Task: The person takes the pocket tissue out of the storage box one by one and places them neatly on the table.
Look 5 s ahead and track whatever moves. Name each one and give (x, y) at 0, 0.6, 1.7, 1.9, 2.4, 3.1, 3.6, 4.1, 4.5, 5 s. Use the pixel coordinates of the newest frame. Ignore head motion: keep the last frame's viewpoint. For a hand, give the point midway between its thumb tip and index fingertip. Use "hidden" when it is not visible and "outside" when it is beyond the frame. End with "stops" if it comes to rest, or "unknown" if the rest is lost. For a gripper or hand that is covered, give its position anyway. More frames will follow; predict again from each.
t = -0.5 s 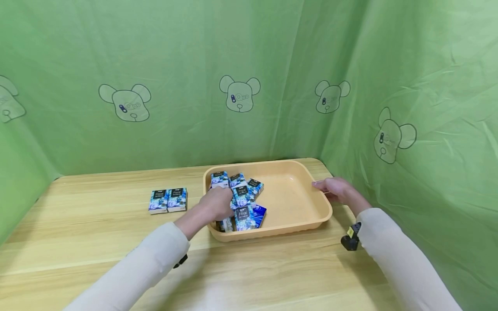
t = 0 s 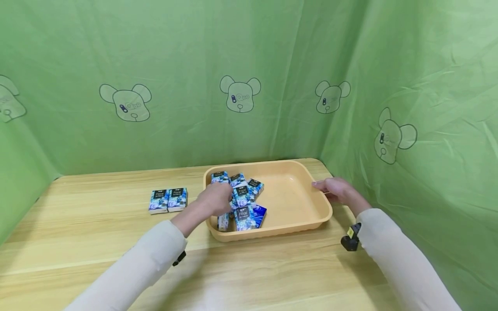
blue floral pocket tissue pack: (224, 220) (222, 221) (207, 188) (204, 184) (189, 179) (155, 178) (133, 191) (131, 203) (130, 207) (129, 207)
left hand: (240, 206) (238, 207) (222, 177) (218, 173) (203, 168) (168, 166) (145, 181) (144, 190) (142, 193) (138, 194)

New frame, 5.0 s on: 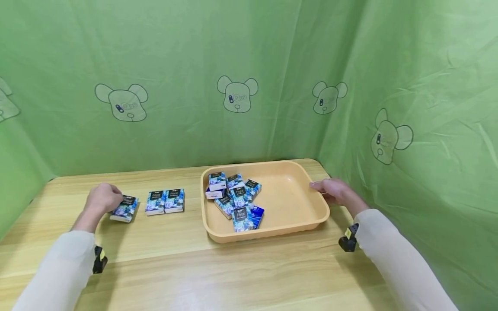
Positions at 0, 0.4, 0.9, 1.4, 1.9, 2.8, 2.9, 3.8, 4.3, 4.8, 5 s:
blue floral pocket tissue pack: (124, 208) (127, 208) (127, 209) (127, 210) (132, 207) (136, 204) stops
left hand: (134, 196) (135, 196) (138, 199) (142, 203) (147, 202) (153, 200) (153, 200) (153, 197) (154, 192) (167, 188) (176, 185)

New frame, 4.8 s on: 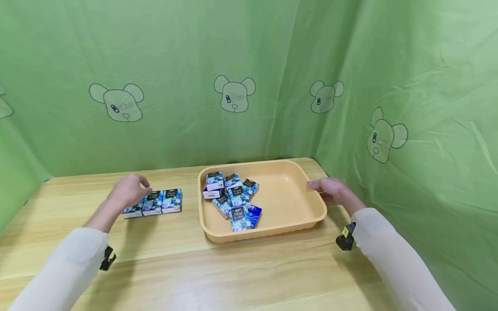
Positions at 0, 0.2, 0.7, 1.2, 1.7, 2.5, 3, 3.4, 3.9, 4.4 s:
left hand: (164, 188) (174, 185) (202, 181) (232, 190) (253, 204) (264, 213) (265, 214) (263, 215) (261, 213) (256, 213)

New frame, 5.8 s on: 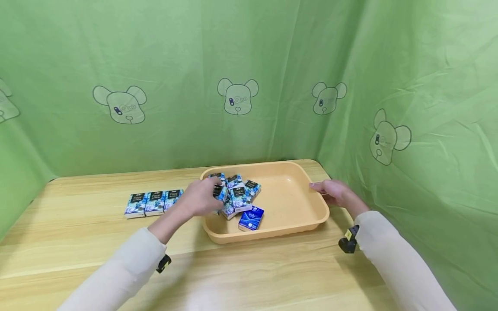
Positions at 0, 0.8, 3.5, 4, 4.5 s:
blue floral pocket tissue pack: (219, 195) (188, 193) hidden hidden hidden
left hand: (234, 193) (205, 187) unknown

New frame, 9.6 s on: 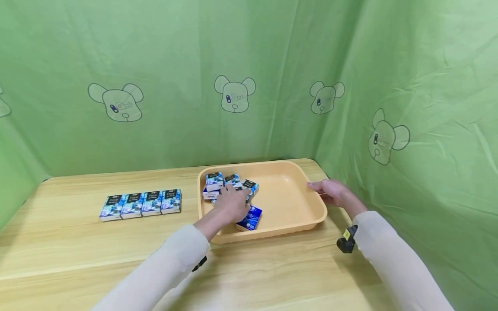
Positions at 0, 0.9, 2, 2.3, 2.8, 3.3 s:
left hand: (263, 197) (257, 199) (244, 189) (244, 192) (245, 193) (241, 191)

